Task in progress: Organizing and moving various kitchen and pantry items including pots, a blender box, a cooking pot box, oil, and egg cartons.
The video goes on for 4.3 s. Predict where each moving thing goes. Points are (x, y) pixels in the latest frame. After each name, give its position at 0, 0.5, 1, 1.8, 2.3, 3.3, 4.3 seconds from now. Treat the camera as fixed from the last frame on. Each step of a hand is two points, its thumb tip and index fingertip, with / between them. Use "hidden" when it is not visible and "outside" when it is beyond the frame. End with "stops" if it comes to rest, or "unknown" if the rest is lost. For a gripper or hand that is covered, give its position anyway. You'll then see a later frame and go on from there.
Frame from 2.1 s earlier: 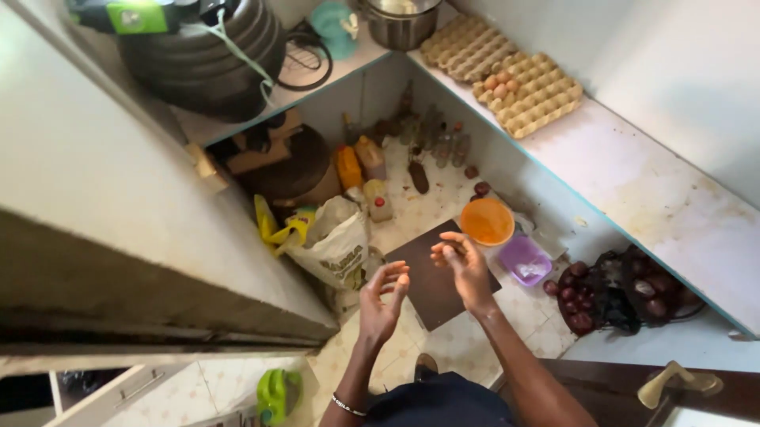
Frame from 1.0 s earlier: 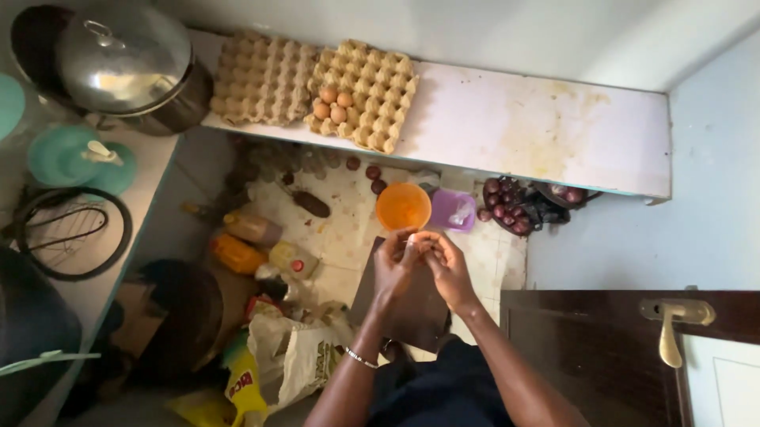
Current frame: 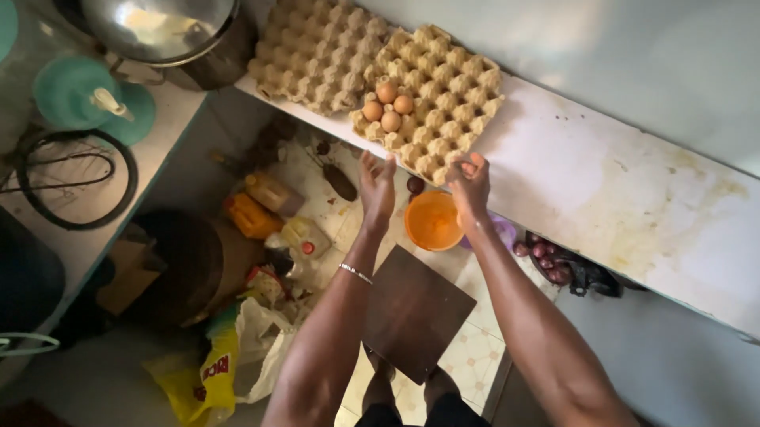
yellow egg tray with four eggs: (429, 104) (439, 118) (454, 144) (393, 175) (288, 199) (256, 226) (274, 231)
empty grey-brown egg tray: (317, 53) (317, 53) (317, 53) (317, 53) (317, 53) (322, 48) (377, 116)
left hand: (391, 158)/(368, 151) (353, 143)/(364, 145) (349, 157)/(373, 162) (297, 183)/(336, 167) (232, 226)/(266, 202) (182, 255)/(207, 222) (199, 262)/(222, 230)
right hand: (455, 162)/(470, 154) (456, 157)/(460, 161) (470, 184)/(488, 175) (427, 211)/(433, 190) (352, 181)/(356, 175) (336, 84)/(338, 93) (401, 142)/(398, 132)

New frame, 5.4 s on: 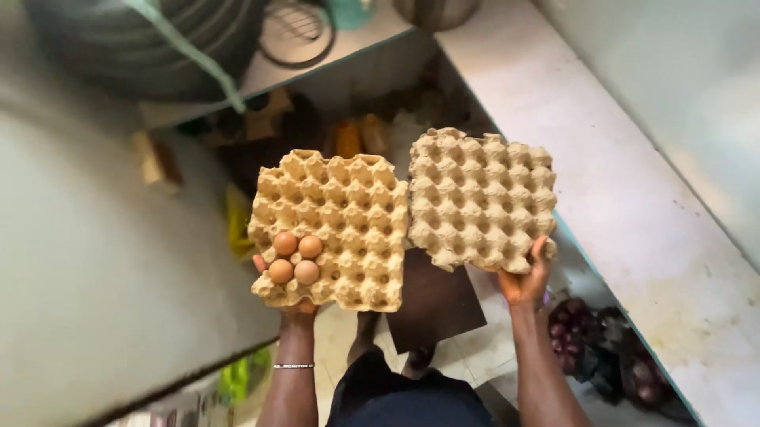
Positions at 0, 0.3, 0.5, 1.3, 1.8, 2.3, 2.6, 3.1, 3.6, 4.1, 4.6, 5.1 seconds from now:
yellow egg tray with four eggs: (329, 231) (314, 308) (302, 356) outside outside outside outside outside outside outside outside outside
empty grey-brown egg tray: (482, 199) (460, 229) (429, 252) (316, 335) (295, 419) outside outside outside outside outside outside outside
left hand: (244, 306)/(270, 275) (196, 396)/(219, 354) outside/(200, 397) outside outside outside outside outside outside outside outside outside
right hand: (545, 240)/(525, 218) (530, 262)/(505, 236) (501, 278)/(477, 254) (379, 310)/(352, 302) (335, 360)/(318, 364) outside outside outside outside outside outside outside

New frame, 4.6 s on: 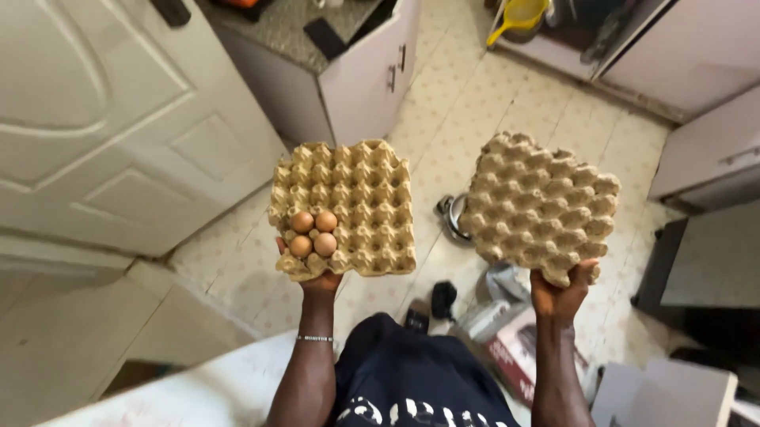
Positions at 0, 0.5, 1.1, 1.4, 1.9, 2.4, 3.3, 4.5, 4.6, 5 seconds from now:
yellow egg tray with four eggs: (343, 209) (379, 99) outside outside outside outside outside outside stops
empty grey-brown egg tray: (540, 208) (535, 119) (564, 43) outside outside outside outside outside outside outside
left hand: (278, 242)/(308, 213) (327, 103)/(359, 86) outside outside outside outside outside outside outside outside
right hand: (599, 263)/(577, 236) (584, 165)/(567, 151) (598, 82)/(591, 76) (635, 4)/(629, 4) outside outside outside outside outside outside

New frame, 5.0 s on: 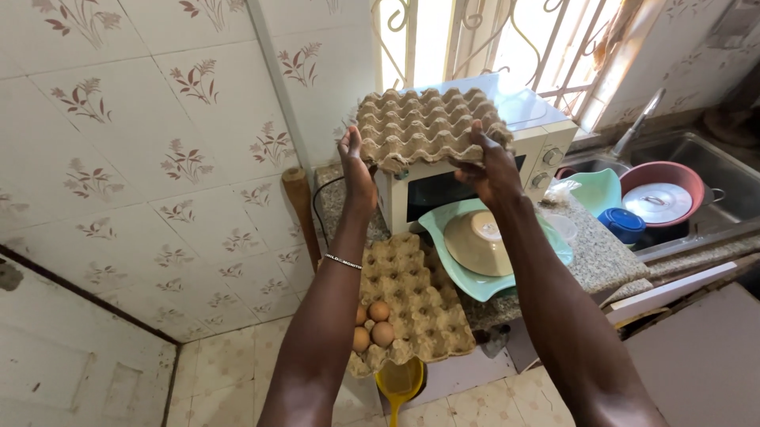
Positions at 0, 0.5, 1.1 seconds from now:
left hand: (352, 130)/(350, 129) (346, 189)/(347, 171) (499, 302)/(557, 308)
right hand: (479, 127)/(468, 135) (527, 186)/(510, 181) (713, 422)/(680, 386)

